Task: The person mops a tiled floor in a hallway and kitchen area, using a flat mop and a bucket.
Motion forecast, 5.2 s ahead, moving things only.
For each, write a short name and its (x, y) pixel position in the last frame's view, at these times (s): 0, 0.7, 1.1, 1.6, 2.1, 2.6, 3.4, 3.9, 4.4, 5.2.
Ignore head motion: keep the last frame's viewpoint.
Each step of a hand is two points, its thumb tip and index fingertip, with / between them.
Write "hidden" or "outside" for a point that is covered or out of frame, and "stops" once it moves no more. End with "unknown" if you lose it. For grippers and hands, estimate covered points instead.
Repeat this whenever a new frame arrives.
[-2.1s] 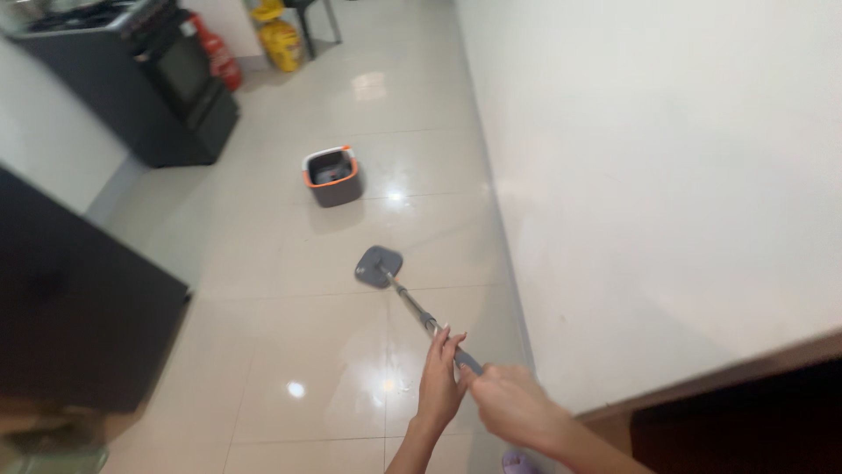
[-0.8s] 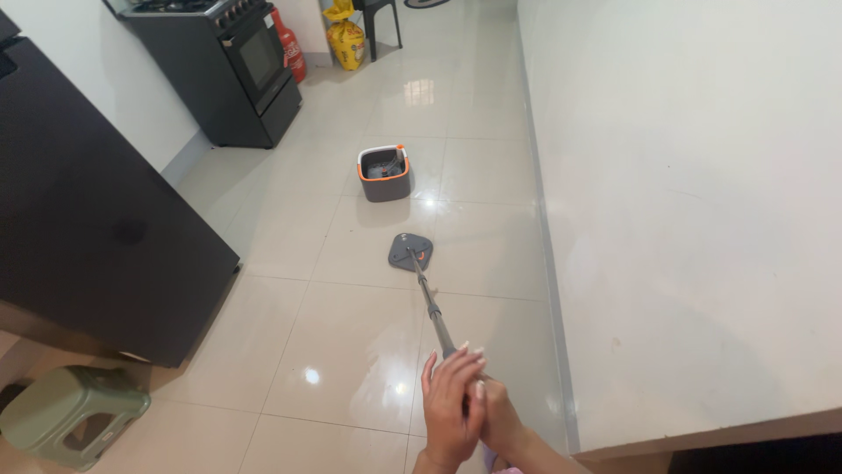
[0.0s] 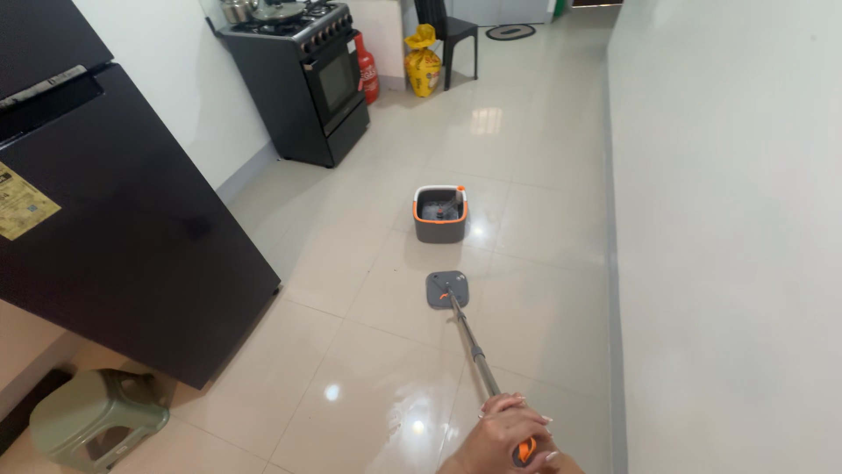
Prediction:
gray flat mop with long handle: (475, 352) (453, 341) (427, 430) (411, 324) (401, 256) (438, 317) (401, 283) (398, 303) (422, 324) (374, 219)
left hand: (550, 457)/(543, 428) (514, 439)/(496, 440) outside (473, 378)/(459, 396) (442, 284)/(435, 293) (534, 363)/(521, 378) (471, 328)/(462, 332) (484, 359)/(474, 362) (541, 405)/(528, 397) (412, 245)/(415, 242)
right hand: (485, 422)/(481, 388) (450, 409)/(455, 386) outside/(449, 465) (426, 379)/(436, 379) (407, 294)/(416, 291) (465, 368)/(473, 367) (424, 330)/(428, 326) (428, 361)/(435, 354) (449, 382)/(456, 370) (402, 268)/(395, 264)

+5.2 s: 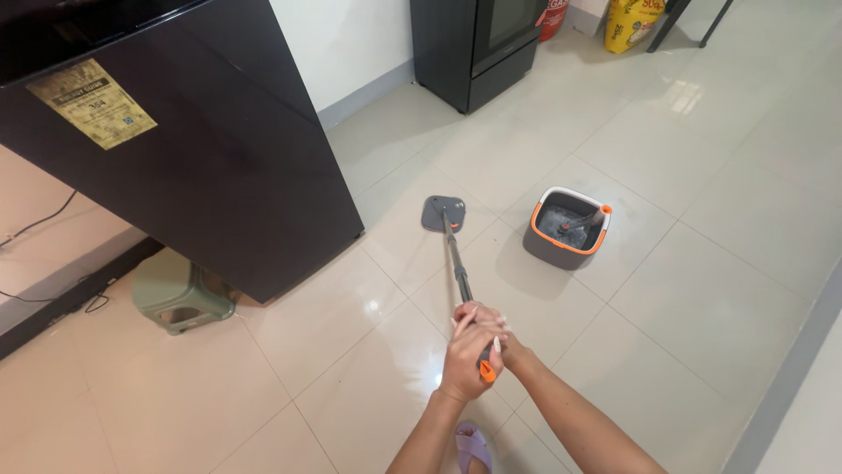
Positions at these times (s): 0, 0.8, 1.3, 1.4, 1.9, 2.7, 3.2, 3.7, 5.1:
gray flat mop with long handle: (460, 273) (414, 387) (419, 299) (428, 267) (433, 216) (404, 322) (446, 227) (417, 253) (471, 241)
left hand: (495, 345)/(501, 343) outside (446, 414)/(425, 419) (455, 364)/(435, 370) (464, 287)/(452, 290) outside (460, 309)/(454, 310) (424, 355)/(411, 352) (464, 332)/(459, 329)
right hand: (472, 345)/(465, 334) outside/(411, 468) (416, 388)/(413, 375) (426, 346)/(423, 336) (427, 285)/(428, 275) (389, 416)/(391, 408) (430, 298)/(427, 290) (393, 327)/(393, 319) (437, 308)/(437, 301)

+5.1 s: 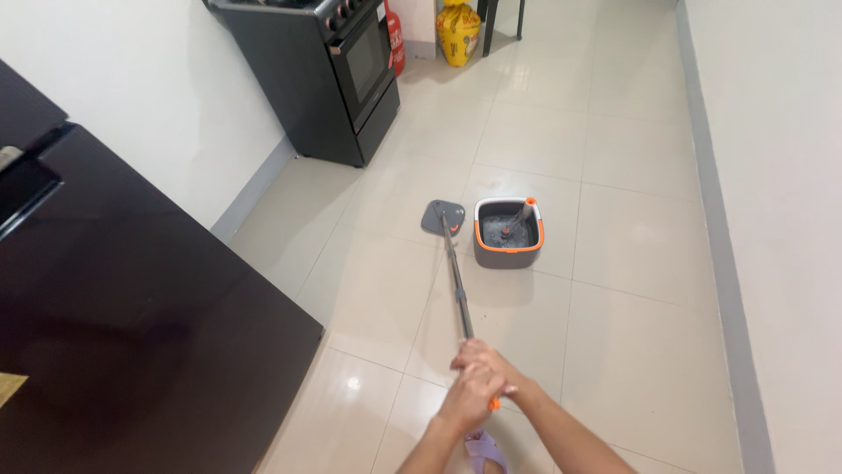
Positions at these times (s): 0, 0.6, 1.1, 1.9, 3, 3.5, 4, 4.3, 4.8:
gray flat mop with long handle: (460, 295) (461, 469) (461, 427) outside outside (562, 446) (527, 403) (566, 460) (576, 457)
left hand: (507, 390)/(500, 390) outside outside outside outside outside outside outside outside
right hand: (462, 377)/(458, 368) outside outside outside outside outside outside/(525, 461) outside outside

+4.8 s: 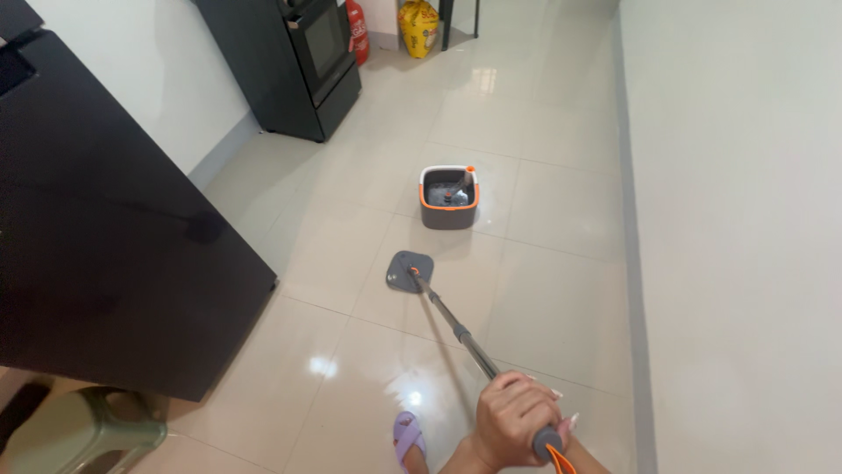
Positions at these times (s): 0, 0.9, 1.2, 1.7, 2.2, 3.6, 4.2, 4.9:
gray flat mop with long handle: (460, 332) (451, 353) (467, 393) (422, 359) (414, 433) (437, 417) (431, 340) (409, 470)
left hand: (565, 415)/(546, 424) (555, 440)/(542, 437) outside (489, 455)/(471, 448) outside outside (458, 447)/(442, 435) outside
right hand: (502, 396)/(498, 377) (494, 430)/(490, 420) (521, 445)/(516, 439) (437, 425)/(436, 409) outside/(430, 470) outside (425, 423)/(424, 407) outside

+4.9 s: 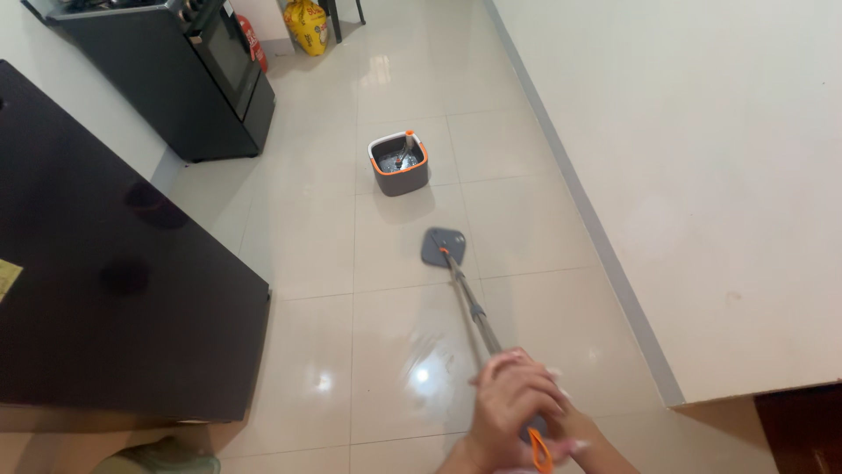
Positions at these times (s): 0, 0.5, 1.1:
gray flat mop with long handle: (476, 312) (471, 281) (453, 196)
left hand: (577, 435)/(548, 416) (527, 356)/(522, 345) (487, 238)/(486, 227)
right hand: (503, 385)/(495, 373) (489, 335)/(482, 333) (468, 271)/(460, 254)

